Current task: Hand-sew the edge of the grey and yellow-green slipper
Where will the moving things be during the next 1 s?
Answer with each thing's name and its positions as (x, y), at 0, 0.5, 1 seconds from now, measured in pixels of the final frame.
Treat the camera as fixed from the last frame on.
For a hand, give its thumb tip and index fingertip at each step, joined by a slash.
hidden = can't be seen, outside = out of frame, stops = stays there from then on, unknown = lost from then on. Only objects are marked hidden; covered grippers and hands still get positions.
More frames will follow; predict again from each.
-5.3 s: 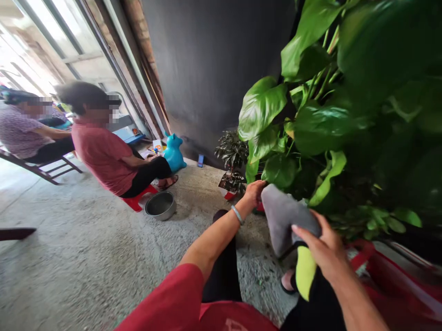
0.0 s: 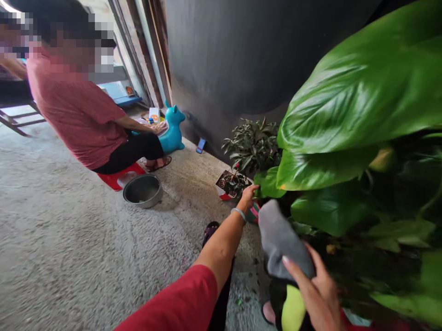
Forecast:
grey and yellow-green plush cloth: (285, 252) (282, 225) (289, 304)
right hand: (288, 250)/(299, 241) (284, 225)/(294, 219) (295, 309)/(300, 292)

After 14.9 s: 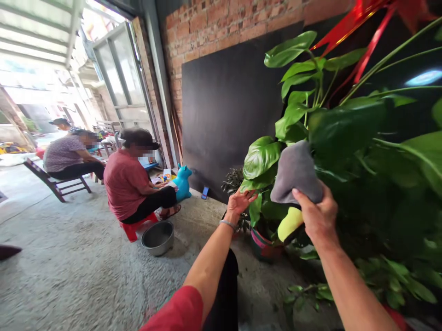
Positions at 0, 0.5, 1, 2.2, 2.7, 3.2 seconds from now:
grey and yellow-green plush cloth: (296, 182) (274, 234) (273, 235) hidden (346, 284) (330, 283)
right hand: (293, 190)/(308, 181) (281, 231)/(284, 217) (278, 236)/(283, 225) unknown

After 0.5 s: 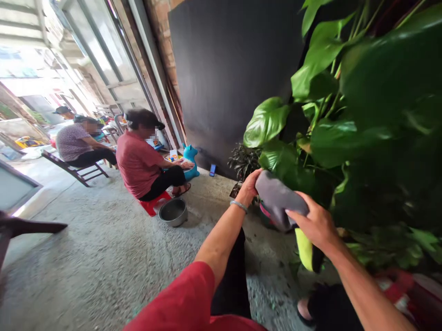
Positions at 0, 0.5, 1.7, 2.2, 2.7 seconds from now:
grey and yellow-green plush cloth: (283, 206) (283, 207) hidden (358, 249) (340, 247)

